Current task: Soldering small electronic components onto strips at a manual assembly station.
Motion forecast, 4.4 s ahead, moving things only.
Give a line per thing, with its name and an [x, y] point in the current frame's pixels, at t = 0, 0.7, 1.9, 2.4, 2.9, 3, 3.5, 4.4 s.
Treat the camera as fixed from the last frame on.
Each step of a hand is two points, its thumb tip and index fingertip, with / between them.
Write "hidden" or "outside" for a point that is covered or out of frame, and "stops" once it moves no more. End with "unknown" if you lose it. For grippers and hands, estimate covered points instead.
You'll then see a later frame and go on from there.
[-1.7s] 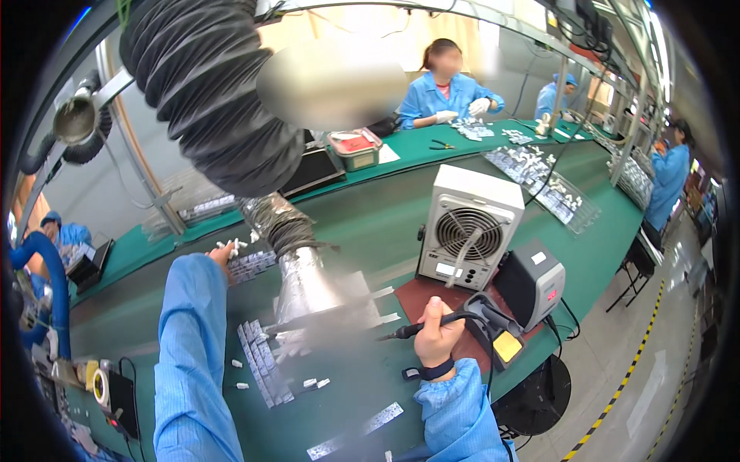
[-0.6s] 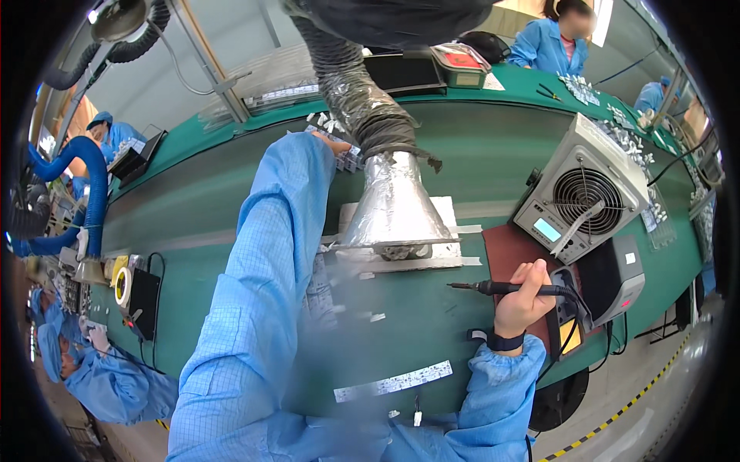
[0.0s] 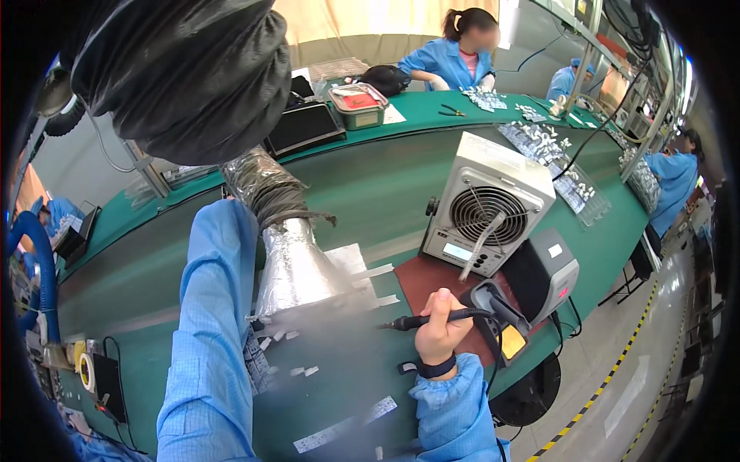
black soldering iron: [432, 319] [429, 315] [431, 313] [431, 316] [433, 313] [438, 314] [430, 316] [418, 345]
bunch of wired LED strips: [219, 211] [168, 209] [341, 416] stops
single wired LED strip: [346, 426] [346, 426] [346, 426] [346, 426] [346, 426] [346, 426] [346, 426] [326, 364]
left hand: [241, 178]/[242, 182] [156, 202]/[175, 199] [310, 446]/[330, 407] unknown
right hand: [446, 290]/[430, 315] [453, 280]/[437, 307] [464, 279]/[446, 301] [464, 282]/[447, 308] [463, 281]/[447, 308] [465, 282]/[448, 308] [458, 284]/[442, 309] [470, 323]/[447, 345]

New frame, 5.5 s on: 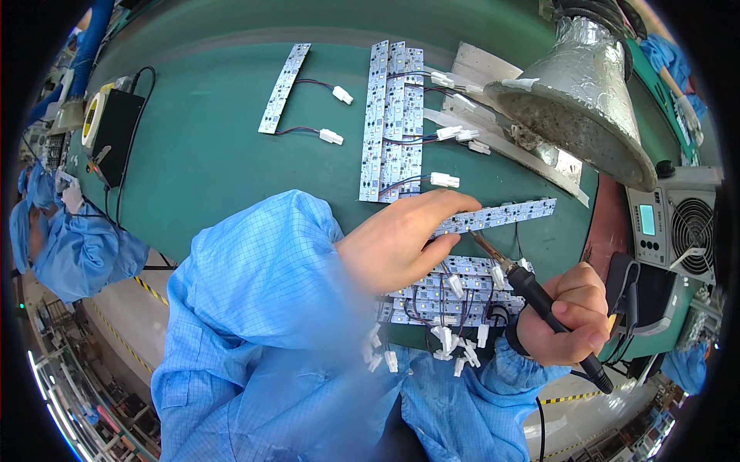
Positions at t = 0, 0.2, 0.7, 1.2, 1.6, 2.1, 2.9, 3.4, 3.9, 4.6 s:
black soldering iron: [538, 299] [538, 298] [584, 284] [579, 280] [575, 277] [589, 278] [604, 262] [605, 262] [605, 263] [619, 265]
single wired LED strip: [487, 217] [487, 216] [485, 216] hidden hidden hidden hidden hidden hidden [453, 195]
right hand: [599, 341]/[562, 311] [598, 338]/[560, 311] [637, 308]/[605, 301] unknown

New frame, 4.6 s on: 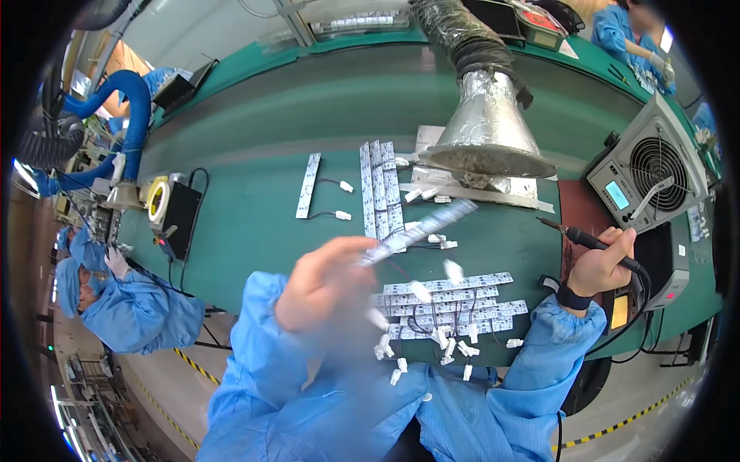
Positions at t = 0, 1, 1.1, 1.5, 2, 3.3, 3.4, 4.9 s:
black soldering iron: [591, 241] [581, 237] [580, 236] [580, 236] [580, 233] [597, 259] [598, 261] [650, 335]
single wired LED strip: [417, 232] [358, 200] [358, 200] [358, 200] [358, 200] hidden hidden hidden
single wired LED strip: [308, 185] [308, 185] [308, 185] [304, 184] [333, 183] hidden hidden hidden
stack of wired LED strips: [382, 194] [382, 194] [382, 194] [382, 194] [382, 194] [345, 92] [340, 83] [356, 82]
left hand: [366, 275]/[379, 250] [349, 221]/[341, 201] [327, 201]/[315, 184] [312, 192]/[303, 179] [336, 192]/[321, 178] [341, 106]/[326, 91] [340, 95]/[327, 83] unknown
right hand: [631, 231]/[606, 241] [622, 223]/[598, 235] [622, 223]/[597, 235] [622, 221]/[597, 235] [621, 216]/[597, 232] [617, 232]/[591, 245] [612, 229]/[587, 243] [673, 362]/[652, 350]

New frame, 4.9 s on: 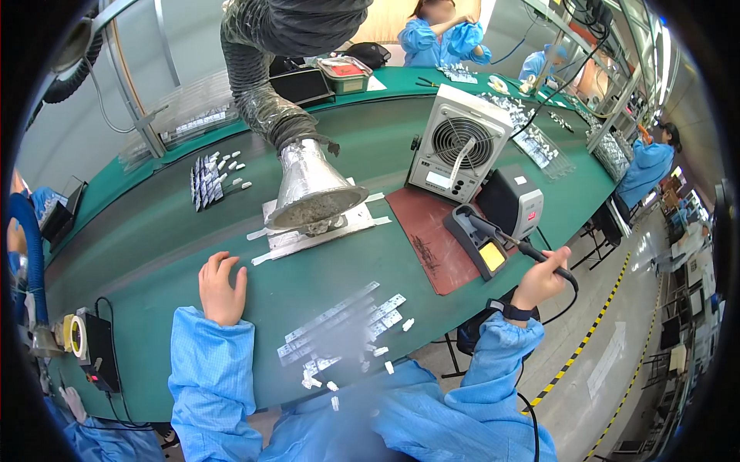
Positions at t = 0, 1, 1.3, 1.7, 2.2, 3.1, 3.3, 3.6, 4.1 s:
black soldering iron: [531, 251] [491, 229] stops
right hand: [566, 250]/[542, 258] [515, 398]/[531, 383] [470, 394]/[483, 377] [478, 392]/[493, 371] [525, 396]/[539, 376] [545, 412]/[562, 394] [550, 410]/[566, 392] [574, 421]/[589, 406] [599, 416]/[614, 405]

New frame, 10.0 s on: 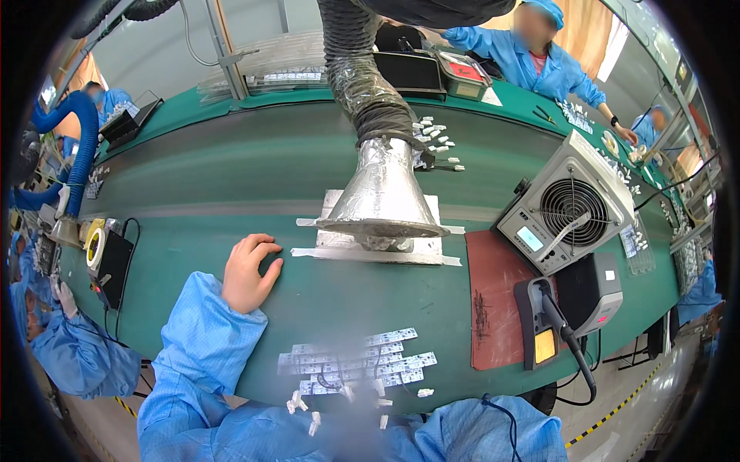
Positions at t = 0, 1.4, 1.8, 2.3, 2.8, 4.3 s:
black soldering iron: [560, 323] [560, 323] [560, 323] [560, 323] [560, 323] [595, 379]
single wired LED strip: [355, 343] [355, 343] [355, 343] [355, 343] [355, 343] [372, 294]

